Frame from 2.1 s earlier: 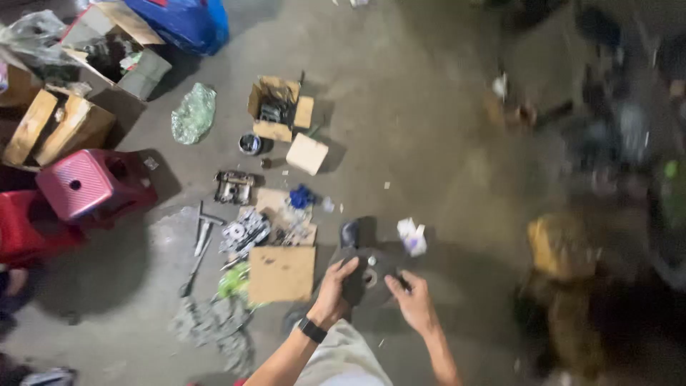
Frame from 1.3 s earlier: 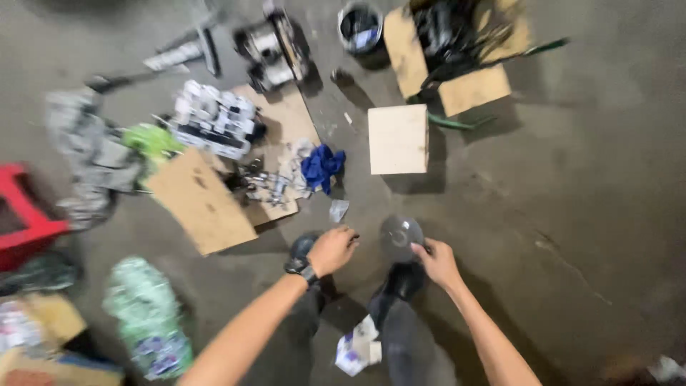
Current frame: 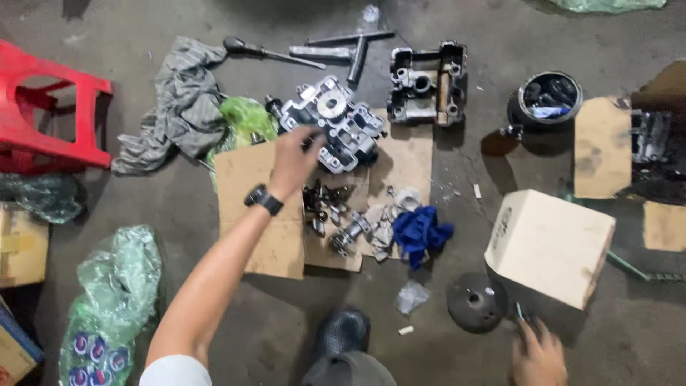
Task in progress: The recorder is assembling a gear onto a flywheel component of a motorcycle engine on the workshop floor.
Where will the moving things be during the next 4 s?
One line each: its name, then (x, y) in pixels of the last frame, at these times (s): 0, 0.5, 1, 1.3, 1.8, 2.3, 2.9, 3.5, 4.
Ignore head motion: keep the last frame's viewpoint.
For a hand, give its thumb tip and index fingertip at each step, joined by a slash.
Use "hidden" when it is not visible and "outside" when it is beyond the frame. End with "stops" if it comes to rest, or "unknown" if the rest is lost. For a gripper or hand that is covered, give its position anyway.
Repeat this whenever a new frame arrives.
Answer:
dark round flywheel plate: (476, 301) (476, 301) (476, 301) (476, 301) (476, 301) (524, 355) (519, 344) (516, 350) (523, 349)
small silver toothed gear: (332, 104) (339, 147) (436, 256) outside outside stops
short silver bolt: (490, 291) (490, 291) (490, 291) (490, 291) (490, 291) outside hidden hidden hidden
left hand: (322, 138)/(320, 131) (338, 169)/(335, 137) (449, 281)/(458, 242) outside (531, 375)/(527, 349) (543, 381)/(534, 369) outside/(552, 375) outside/(562, 372) (569, 385)/(569, 374)

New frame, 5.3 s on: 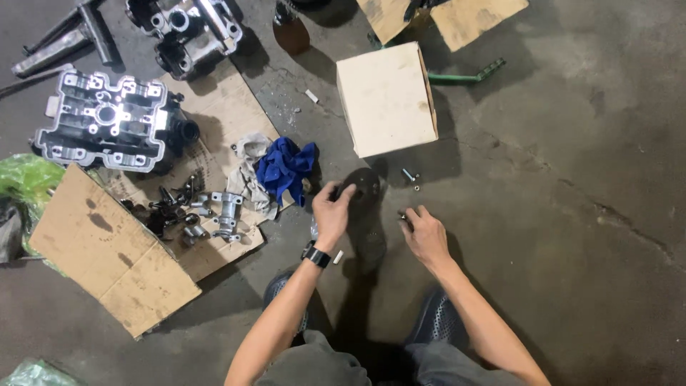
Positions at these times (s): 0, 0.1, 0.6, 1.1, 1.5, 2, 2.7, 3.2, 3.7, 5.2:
dark round flywheel plate: (361, 193) (355, 200) (334, 211) (337, 218) (370, 248) (375, 254) (376, 253) (369, 254) (368, 255) (381, 248)
small silver toothed gear: (369, 249) (369, 249) (374, 244) (456, 219) (432, 237) (401, 242) (424, 266) (426, 227) (420, 231) (384, 239)
left hand: (352, 187)/(348, 187) (342, 193)/(341, 195) (312, 202)/(316, 200) (304, 198)/(318, 194) (351, 202)/(366, 211) (378, 220)/(380, 216) (361, 211)/(369, 222) (351, 206)/(365, 223) (352, 208)/(366, 222) (344, 202)/(365, 215)
right hand: (401, 222)/(405, 212) (400, 227)/(404, 217) (373, 263)/(384, 233) (454, 229)/(457, 217) (451, 266)/(458, 263) (433, 261)/(418, 251) (456, 260)/(455, 249) (460, 246)/(455, 226) (454, 250)/(448, 232) (380, 269)/(407, 216)

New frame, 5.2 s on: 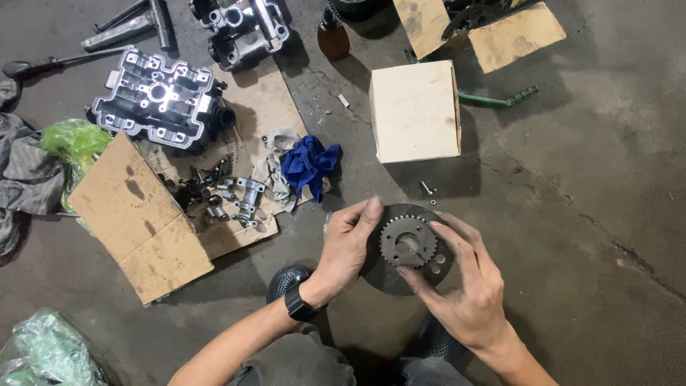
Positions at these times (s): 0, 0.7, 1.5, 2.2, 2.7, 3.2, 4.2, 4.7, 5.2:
left hand: (376, 203)/(393, 219) (377, 206)/(394, 225) (366, 218)/(386, 215) (395, 256)/(400, 226) (393, 253)/(401, 227) (383, 247)/(395, 226) (386, 247)/(394, 230) (387, 249)/(394, 230) (380, 245)/(391, 227)
right hand: (402, 271)/(436, 222) (448, 262)/(443, 249) (431, 280)/(470, 240) (402, 274)/(422, 218) (404, 278)/(424, 220) (412, 278)/(438, 220) (415, 275)/(439, 227) (423, 269)/(439, 227) (423, 267)/(441, 223)

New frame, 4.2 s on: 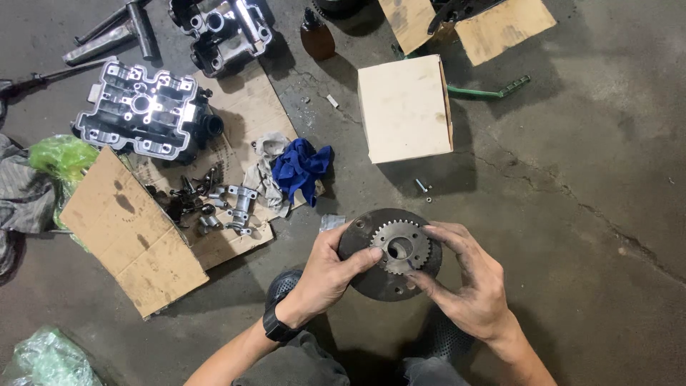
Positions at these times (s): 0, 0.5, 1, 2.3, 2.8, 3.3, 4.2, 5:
dark round flywheel plate: (390, 254) (388, 253) (389, 254) (389, 256) (389, 255) (388, 255) (365, 226) (361, 228)
small silver toothed gear: (401, 247) (400, 242) (401, 242) (402, 246) (402, 244) (401, 244) (374, 214) (369, 217)
left hand: (377, 252)/(386, 232) (378, 253)/(386, 232) (371, 249)/(383, 229) (382, 255)/(389, 233) (377, 250)/(386, 229) (381, 253)/(388, 230) (357, 225)/(348, 197) (355, 226)/(349, 209)
right hand: (409, 278)/(430, 229) (416, 272)/(431, 228) (416, 270)/(432, 224) (419, 271)/(432, 227) (417, 270)/(433, 226) (418, 271)/(432, 227) (449, 219)/(451, 208) (444, 192)/(446, 182)

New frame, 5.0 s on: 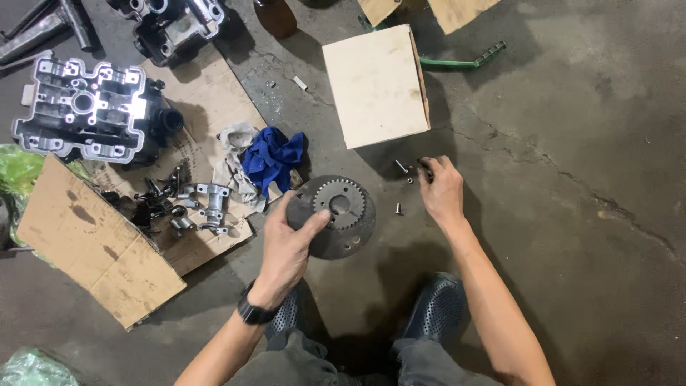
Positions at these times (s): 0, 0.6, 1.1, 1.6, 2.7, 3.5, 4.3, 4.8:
dark round flywheel plate: (331, 217) (360, 214) stops
small silver toothed gear: (340, 204) (365, 207) (365, 204) stops
long silver bolt: (401, 166) (401, 166) (401, 166) (404, 174) (363, 235) (345, 247) (342, 269) (346, 294)
small silver nut: (411, 167) (411, 167) (411, 167) hidden (372, 225) (396, 218) (379, 234) (377, 242)
left hand: (327, 213)/(320, 197) (354, 213)/(337, 197) (354, 210)/(338, 193) (355, 205)/(335, 187) (360, 203)/(379, 202) (362, 230)/(366, 215) (371, 236)/(376, 220) (367, 233)/(370, 226)
right hand: (421, 169)/(422, 159) (382, 211)/(387, 209) (381, 209)/(387, 208) (415, 183)/(422, 173) (380, 222)/(380, 209) (403, 220)/(401, 208) (415, 211)/(392, 213) (435, 224)/(403, 201)

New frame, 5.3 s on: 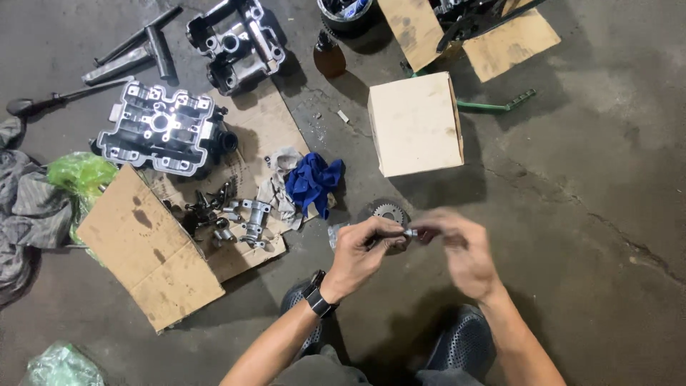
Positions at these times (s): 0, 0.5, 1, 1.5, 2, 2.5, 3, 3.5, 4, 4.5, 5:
dark round flywheel plate: (384, 223) (384, 223) (384, 225) (386, 218) (386, 221) (390, 224) (393, 241) (394, 261) (391, 272) (391, 275) (395, 278)
small silver toothed gear: (388, 216) (388, 216) (388, 216) (388, 216) (388, 212) (393, 217) (402, 230) (404, 251) (399, 263) (399, 266) (406, 270)
long silver bolt: (408, 233) (427, 222) (391, 221) (391, 208) (429, 205) (425, 212) (440, 218) (448, 235) (449, 246) stops
small silver nut: (413, 233) (426, 224) (427, 217) (428, 210) (429, 205) (434, 211) (441, 219) (449, 237) (450, 248) stops
left hand: (394, 236)/(398, 231) (396, 242)/(385, 220) (365, 219)/(355, 206) (373, 221)/(361, 207) (365, 211)/(361, 204) (366, 221)/(362, 217) (371, 244)/(370, 214) (375, 262)/(374, 240) (375, 272)/(371, 252) (373, 271)/(372, 255) (378, 273)/(378, 257)
right hand: (441, 231)/(417, 224) (432, 222)/(426, 217) (397, 227)/(395, 216) (395, 210)/(396, 203) (421, 216)/(424, 209) (419, 226)/(420, 216) (440, 242)/(442, 225) (448, 267)/(450, 245) (449, 279)/(452, 258) (450, 284)/(455, 263) (447, 278)/(452, 261)

